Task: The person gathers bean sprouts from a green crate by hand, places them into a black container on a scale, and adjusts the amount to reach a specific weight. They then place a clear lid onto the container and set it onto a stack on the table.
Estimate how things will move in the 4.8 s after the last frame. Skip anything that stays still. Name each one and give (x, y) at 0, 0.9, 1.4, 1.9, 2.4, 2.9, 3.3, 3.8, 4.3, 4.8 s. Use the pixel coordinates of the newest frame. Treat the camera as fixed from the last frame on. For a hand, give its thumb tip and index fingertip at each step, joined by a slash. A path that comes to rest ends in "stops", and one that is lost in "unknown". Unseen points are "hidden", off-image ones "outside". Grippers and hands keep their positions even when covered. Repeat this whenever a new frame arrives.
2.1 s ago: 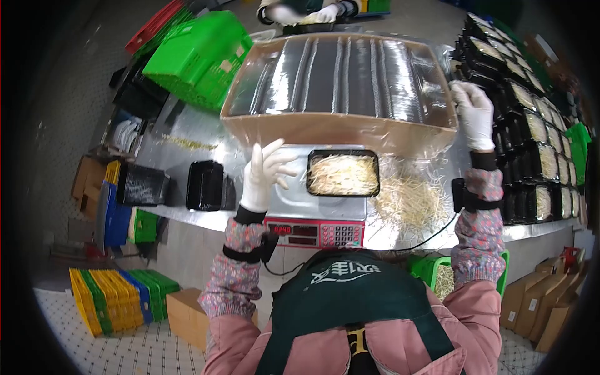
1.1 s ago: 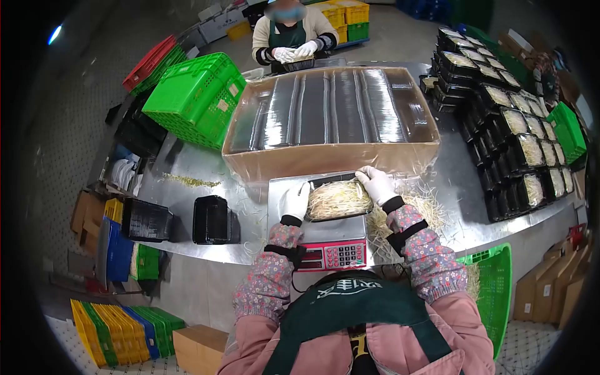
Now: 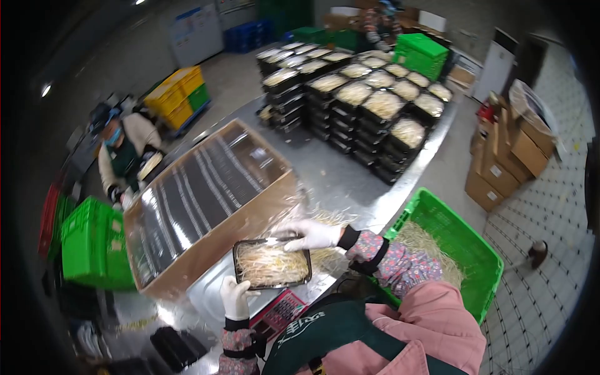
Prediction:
black plastic container: (272, 263) (411, 124) stops
clear plastic lid: (272, 262) (412, 121) stops
black plastic container: (172, 347) (172, 347) (172, 347) (143, 315) (315, 231) (309, 233) stops
bunch of bean sprouts: hidden hidden hidden hidden hidden hidden hidden (449, 278) (449, 241) (421, 262)
left hand: (245, 284)/(238, 283) (176, 295)/(180, 289) (184, 350)/(177, 349) (147, 323)/(144, 323) (300, 248)/(304, 242) (399, 275)/(402, 271) (409, 271)/(410, 268) (411, 271)/(411, 270) (424, 254)/(425, 243) (406, 271)/(415, 262)
right hand: (287, 249)/(275, 231) (429, 130)/(423, 135) (354, 174)/(351, 167) (391, 215)/(384, 210) (481, 279)/(477, 272) (465, 268)/(476, 266) (440, 283)/(455, 274) (438, 282)/(447, 278) (453, 262)/(458, 235) (421, 280)/(423, 265)

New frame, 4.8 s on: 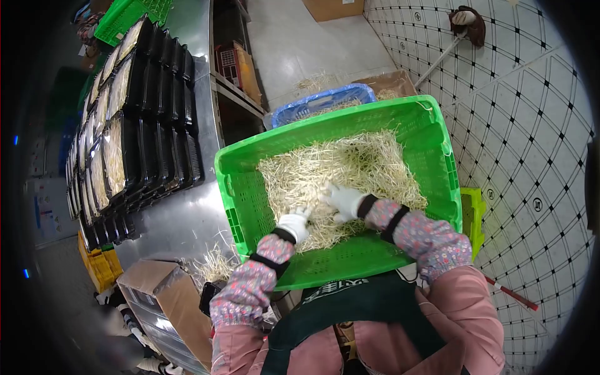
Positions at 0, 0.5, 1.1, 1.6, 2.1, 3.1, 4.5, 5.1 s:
bunch of bean sprouts: (317, 199) (314, 185) (322, 190) (332, 179) (335, 194) (327, 181) (337, 169) (314, 192)
left hand: (310, 228)/(311, 204) (317, 215)/(297, 178) (310, 212)/(303, 202) (320, 188)/(311, 167) (329, 230)/(322, 183) (307, 211)/(280, 197) (209, 326)/(206, 329) (209, 326)/(206, 323)
right hand: (337, 219)/(323, 198) (315, 189)/(319, 163) (341, 178)/(334, 168) (332, 164)/(334, 139) (351, 206)/(339, 171) (335, 149)/(342, 139) (334, 177)/(332, 159) (322, 210)/(307, 177)

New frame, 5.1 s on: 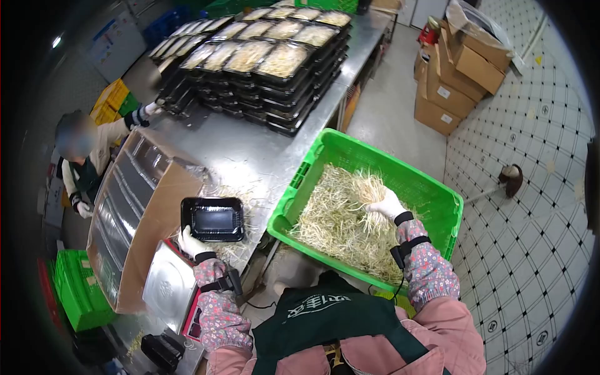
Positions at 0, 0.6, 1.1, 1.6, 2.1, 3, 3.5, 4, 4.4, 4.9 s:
black plastic container: (213, 219) (166, 251) (161, 287) (162, 281) (155, 285) stops
bunch of bean sprouts: (371, 195) (177, 245) (166, 279) (164, 277) (156, 284) (153, 287) (157, 281) (151, 287) (160, 278) (155, 281)
left hand: (187, 226)/(184, 223) (171, 260)/(157, 247) (161, 290)/(145, 280) (161, 287)/(151, 279) (148, 294)/(135, 287) (150, 296)/(127, 301) (161, 288)/(150, 278) (153, 303)/(127, 294) (167, 284)/(150, 275) (167, 295)/(142, 281)
right hand: (369, 208)/(371, 186) (180, 252)/(173, 242) (172, 291)/(159, 281) (173, 266)/(168, 257) (168, 214)/(171, 212) (150, 275)/(146, 272) (156, 256)/(156, 254) (170, 252)/(147, 235) (169, 268)/(161, 258) (176, 229)/(176, 225)

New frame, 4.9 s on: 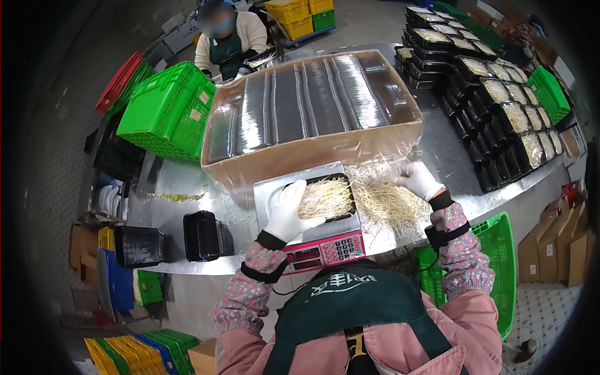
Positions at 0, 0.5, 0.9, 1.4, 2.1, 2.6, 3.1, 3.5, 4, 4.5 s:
black plastic container: (319, 200) (318, 202) (291, 212) (286, 210) (321, 191) (321, 191) (322, 191) (321, 192) (321, 192) (315, 190)
clear plastic lid: hidden hidden hidden hidden (400, 62) (310, 167) (321, 190) (320, 191) (321, 190) (315, 188)
bunch of bean sprouts: (324, 200) (319, 202) (302, 211) (296, 209) (321, 192) (321, 192) (322, 192) (321, 193) (321, 193) (315, 191)
left hand: (320, 221)/(305, 184) (327, 208)/(325, 188) (307, 219)/(298, 194) (293, 214)/(288, 193) (248, 176)/(248, 164) (275, 189)/(255, 166) (291, 186)/(284, 179) (291, 183)/(291, 181) (296, 213)/(293, 211) (296, 212)/(302, 220)
right hand: (395, 180)/(395, 176) (309, 209)/(323, 178) (330, 154)/(329, 143) (362, 150)/(365, 150) (413, 70)/(409, 65) (347, 155)/(333, 133) (337, 168)/(335, 161) (335, 168)/(342, 172) (352, 200)/(359, 199) (343, 182)/(354, 188)

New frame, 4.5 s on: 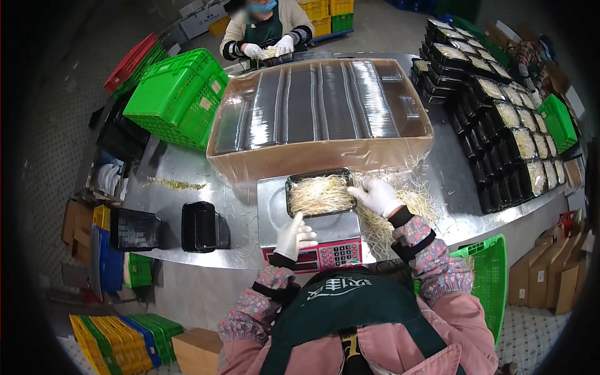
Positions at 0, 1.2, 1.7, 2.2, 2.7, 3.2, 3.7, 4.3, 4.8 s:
black plastic container: (321, 194) (443, 138) (441, 122) stops
clear plastic lid: (321, 192) (445, 135) (442, 121) stops
black plastic container: (199, 227) (199, 227) (199, 227) (197, 226) (220, 176) (412, 197) (406, 197) stops
bunch of bean sprouts: (321, 195) (445, 136) (442, 121) stops
left hand: (299, 214)/(304, 222) (334, 211)/(340, 215) (294, 233)/(298, 233) (213, 240)/(200, 237) (218, 189)/(220, 194) (396, 213)/(405, 203) (452, 288)/(454, 284) (453, 286)/(453, 282) (461, 272)/(451, 272)
right hand: (350, 189)/(359, 197) (448, 144)/(450, 143) (446, 130)/(449, 141) (452, 156)/(452, 156) (472, 204)/(469, 197) (502, 348)/(504, 342) (460, 333)/(464, 337) (444, 331)/(446, 334) (477, 309)/(479, 308)

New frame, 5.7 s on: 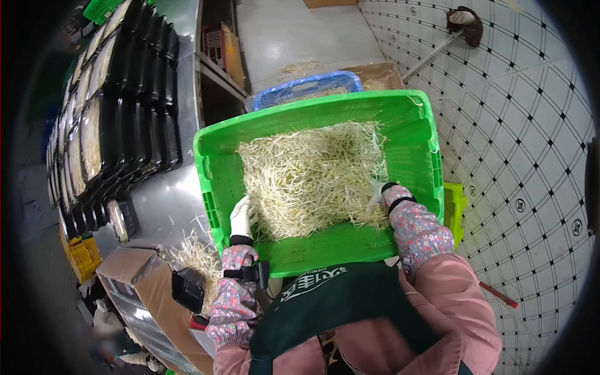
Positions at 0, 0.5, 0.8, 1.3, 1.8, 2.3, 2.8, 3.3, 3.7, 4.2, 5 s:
bunch of bean sprouts: (371, 195) (379, 148) (314, 168) (298, 176) (292, 167) (289, 172) (296, 164) (303, 189) (306, 181) (308, 174) (295, 170)
left hand: (246, 200)/(249, 195) (250, 199)/(248, 196) (257, 197)/(245, 196) (288, 182)/(285, 181) (279, 183)/(281, 182) (284, 173)/(280, 169) (279, 158)/(264, 139) (300, 221)/(284, 181) (294, 198)/(282, 182) (292, 200)/(287, 165) (252, 200)/(251, 188)
right hand: (370, 210)/(373, 179) (386, 159)/(388, 126) (324, 173)/(333, 130) (297, 192)/(314, 161) (311, 171)/(315, 157) (288, 172)/(293, 160) (304, 141)/(310, 124) (327, 212)/(312, 169) (332, 178)/(320, 165) (315, 158)/(328, 129) (306, 180)/(310, 152)

